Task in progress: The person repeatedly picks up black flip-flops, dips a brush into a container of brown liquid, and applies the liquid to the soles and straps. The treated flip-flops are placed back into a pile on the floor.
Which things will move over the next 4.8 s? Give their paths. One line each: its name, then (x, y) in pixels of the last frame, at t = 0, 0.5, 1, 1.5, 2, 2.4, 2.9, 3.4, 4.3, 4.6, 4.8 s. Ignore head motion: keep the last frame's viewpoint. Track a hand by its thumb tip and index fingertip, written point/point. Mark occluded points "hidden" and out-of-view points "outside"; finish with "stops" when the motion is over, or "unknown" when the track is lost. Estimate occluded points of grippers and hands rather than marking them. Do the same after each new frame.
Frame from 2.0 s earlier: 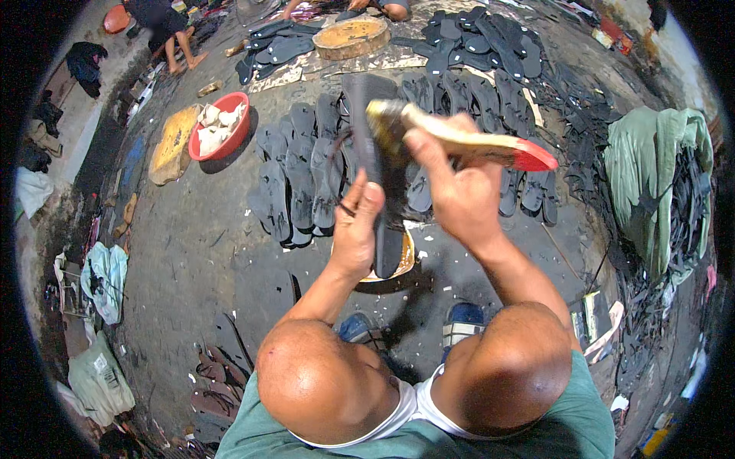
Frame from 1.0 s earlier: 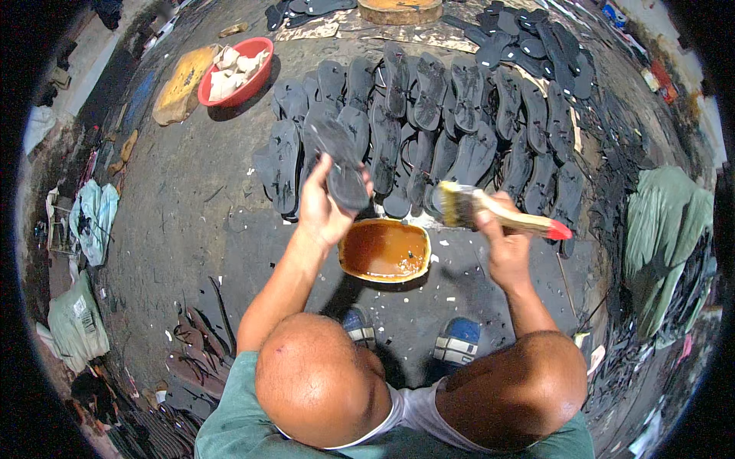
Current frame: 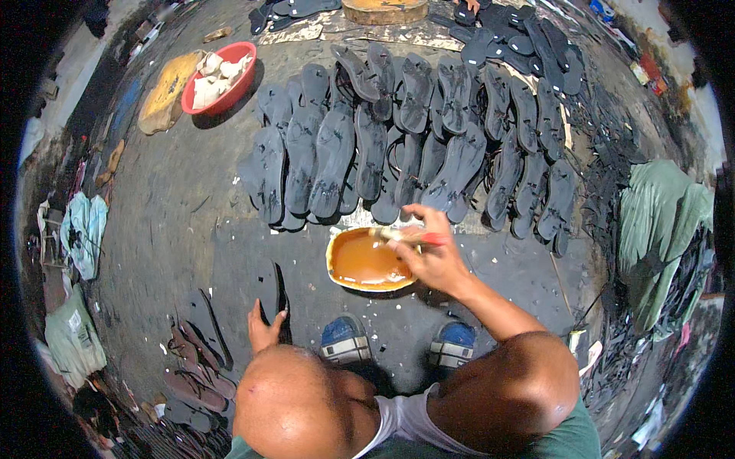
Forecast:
wooden paintbrush with red tip: (408, 236) (442, 256) (425, 264) (430, 266) (476, 200) (485, 212) (479, 275) (576, 170) (476, 221) (422, 274) (510, 217)
brown flip-flop with black sole: (279, 293) (240, 252) (258, 276) (235, 259) (305, 124) (350, 141) (331, 151) (422, 192) (385, 187) (328, 159) (315, 173)
left hand: (282, 313)/(251, 297) (224, 259)/(236, 258) (266, 300)/(248, 303) (245, 272)/(236, 265) (269, 138)/(325, 115) (331, 167)/(382, 144) (302, 187)/(371, 141) (404, 229)/(421, 182) (342, 177)/(412, 185) (300, 146)/(347, 149) (298, 161)/(332, 161)
right hand: (396, 246)/(398, 234) (427, 269)/(433, 263) (418, 274)/(425, 264) (421, 279)/(433, 261) (444, 205)/(428, 189) (458, 210)/(447, 196) (432, 286)/(431, 262) (525, 147)/(532, 120) (427, 245)/(428, 219) (405, 282)/(401, 263) (493, 220)/(491, 209)

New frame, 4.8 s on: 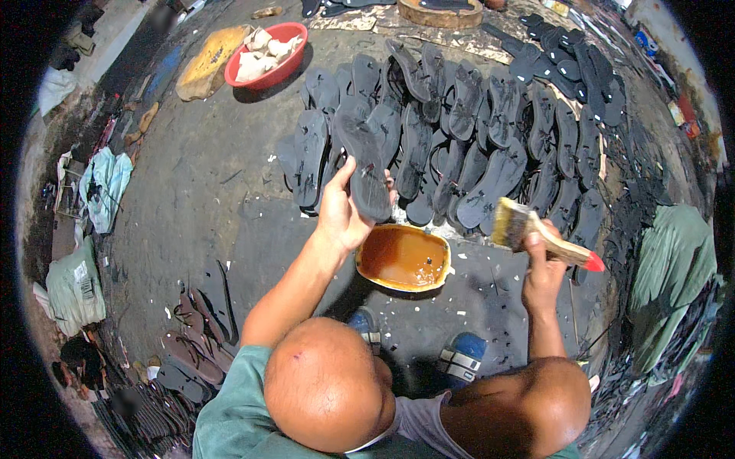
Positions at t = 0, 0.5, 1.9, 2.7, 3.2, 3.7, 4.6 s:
wooden paintbrush with red tip: (544, 238) (524, 240) (452, 271) (460, 270) (453, 267) (448, 265) (468, 286)
brown flip-flop with black sole: (363, 164) (362, 81) stops
brown flip-flop with black sole: (226, 298) (226, 298) (282, 260) (269, 254) (268, 267) (268, 263) (315, 132)
left hand: (347, 149)/(380, 154) (353, 95)/(367, 112) (291, 289)/(272, 281) (280, 287)/(262, 274) (281, 295)/(259, 280) (281, 282)/(261, 273) (341, 190)/(309, 121)
right hand: (528, 238)/(527, 227) (505, 236)/(505, 231) (447, 282)/(455, 272) (443, 283)/(450, 273) (447, 275)/(452, 266) (442, 280)/(453, 263) (494, 262)/(489, 248)

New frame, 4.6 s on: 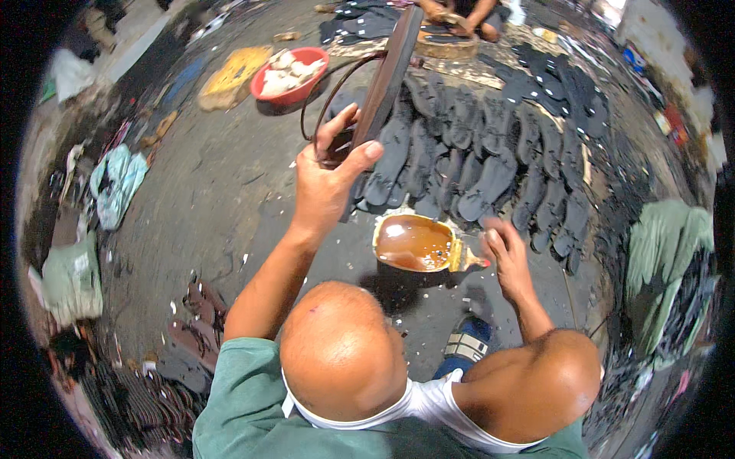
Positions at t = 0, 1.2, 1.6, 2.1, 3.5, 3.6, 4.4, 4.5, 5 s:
brown flip-flop with black sole: (382, 92) (548, 149) (549, 144) (554, 139) (451, 132) (452, 135) (402, 139) stops
left hand: (380, 146)/(353, 109) (485, 151)/(483, 135) (503, 169)/(502, 157) (494, 165)/(492, 151) (446, 135)/(460, 137) (444, 134)/(458, 136) (381, 112)/(404, 118) (380, 113)/(404, 119) (377, 116)/(411, 117)
right hand: (489, 230)/(484, 226) (527, 197)/(519, 168) (525, 192)/(523, 161) (521, 202)/(522, 157) (461, 197)/(465, 186) (466, 195)/(471, 183) (466, 252)/(459, 255) (469, 250)/(463, 250) (469, 261)/(472, 255)

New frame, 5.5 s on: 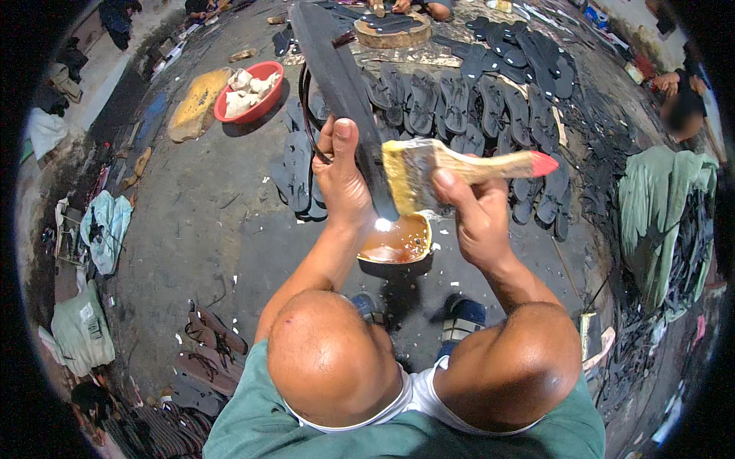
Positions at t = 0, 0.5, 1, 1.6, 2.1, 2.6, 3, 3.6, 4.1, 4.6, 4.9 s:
wooden paintbrush with red tip: (464, 169) (465, 168) (459, 191) (526, 150) (540, 110) (476, 136) (491, 184) (503, 189) (438, 211) (460, 201) (440, 240)
brown flip-flop with black sole: (345, 106) (359, 110) (366, 128) (395, 122) (443, 164) (402, 155) (315, 151) (305, 108) (307, 117) stops
brown flip-flop with black sole: (223, 333) (223, 333) (223, 333) (223, 333) (223, 333) (223, 333) (223, 333) (223, 333) (223, 333) (203, 300) (283, 283)
left hand: (344, 122)/(362, 118) (345, 122)/(379, 112) (334, 116)/(381, 112) (391, 142)/(410, 122) (427, 161)/(445, 158) (369, 137)/(427, 148) (291, 146)/(322, 138) (289, 106)/(301, 102) (233, 277)/(218, 282) (230, 318)/(215, 314) (295, 307)/(277, 297)
right hand: (438, 176)/(429, 161) (432, 169)/(433, 161) (422, 210)/(418, 187) (485, 141)/(485, 130) (483, 105)/(484, 87) (443, 154)/(443, 133) (461, 195)/(462, 180) (486, 182)/(483, 183) (421, 219)/(424, 206) (432, 208)/(433, 200) (444, 249)/(441, 238)

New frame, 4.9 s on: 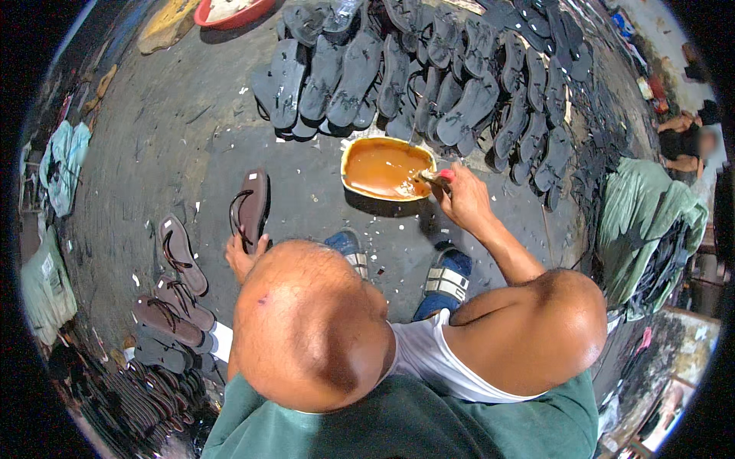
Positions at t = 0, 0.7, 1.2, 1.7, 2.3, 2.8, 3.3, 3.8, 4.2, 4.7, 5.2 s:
wooden paintbrush with red tip: (435, 178) (513, 106) (547, 141) (514, 121) (569, 107) (567, 89) (546, 180) (591, 235) (516, 151) (464, 129) (457, 183)
brown flip-flop with black sole: (250, 209) (427, 26) (471, 31) (464, 20) (479, 78) (464, 93) (460, 83) (559, 146) stops
brown flip-flop with black sole: (183, 254) (183, 254) (183, 254) (183, 254) (183, 254) (183, 254) (183, 254) (183, 254) (183, 254) (174, 247) (244, 214)
left hand: (263, 237)/(241, 225) (401, 20)/(417, 25) (442, 41)/(464, 43) (436, 52)/(448, 30) (471, 99)/(483, 95) (425, 70)/(460, 91) (449, 54)/(470, 75) (539, 150)/(525, 160) (362, 135)/(358, 135) (198, 259)/(165, 261) (257, 243)/(226, 233)
right hand: (442, 190)/(441, 177) (493, 108)/(476, 97) (504, 121)/(512, 102) (489, 117)/(491, 105) (542, 83)/(540, 71) (528, 83)/(533, 66) (529, 175)/(523, 163) (592, 230)/(585, 225) (501, 147)/(496, 142) (442, 137)/(444, 133) (448, 189)/(461, 182)

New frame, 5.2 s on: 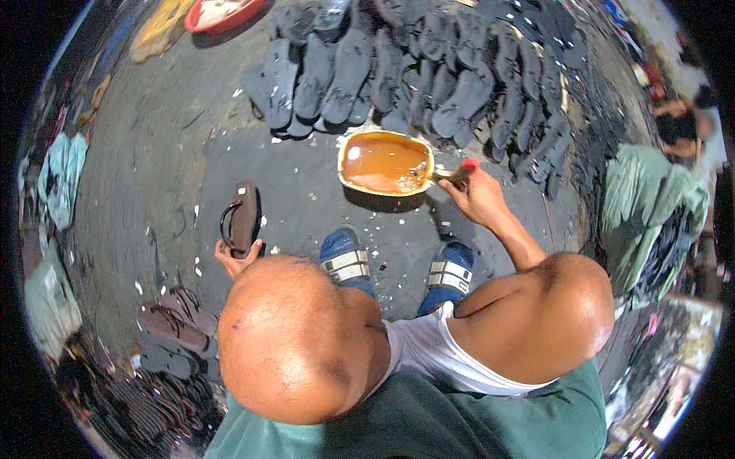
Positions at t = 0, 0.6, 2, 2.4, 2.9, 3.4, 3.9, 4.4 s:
wooden paintbrush with red tip: (455, 176) (499, 110) (534, 121) (491, 175) (563, 82) (594, 93) (578, 84) (555, 134)
brown flip-flop with black sole: (242, 218) (299, 51) (429, 34) (401, 34) (454, 70) (481, 90) (475, 94) (490, 90)
left hand: (257, 247)/(225, 238) (258, 66)/(311, 58) (360, 34)/(429, 38) (361, 32)/(412, 44) (438, 88)/(455, 88) (459, 106)/(458, 109) (422, 78)/(460, 108) (471, 73)/(492, 103)
right hand: (446, 183)/(459, 174) (473, 113)/(459, 96) (487, 112)/(497, 86) (458, 192)/(455, 169) (540, 55)/(528, 43) (551, 63)/(552, 48) (537, 74)/(541, 59) (547, 124)/(540, 121)

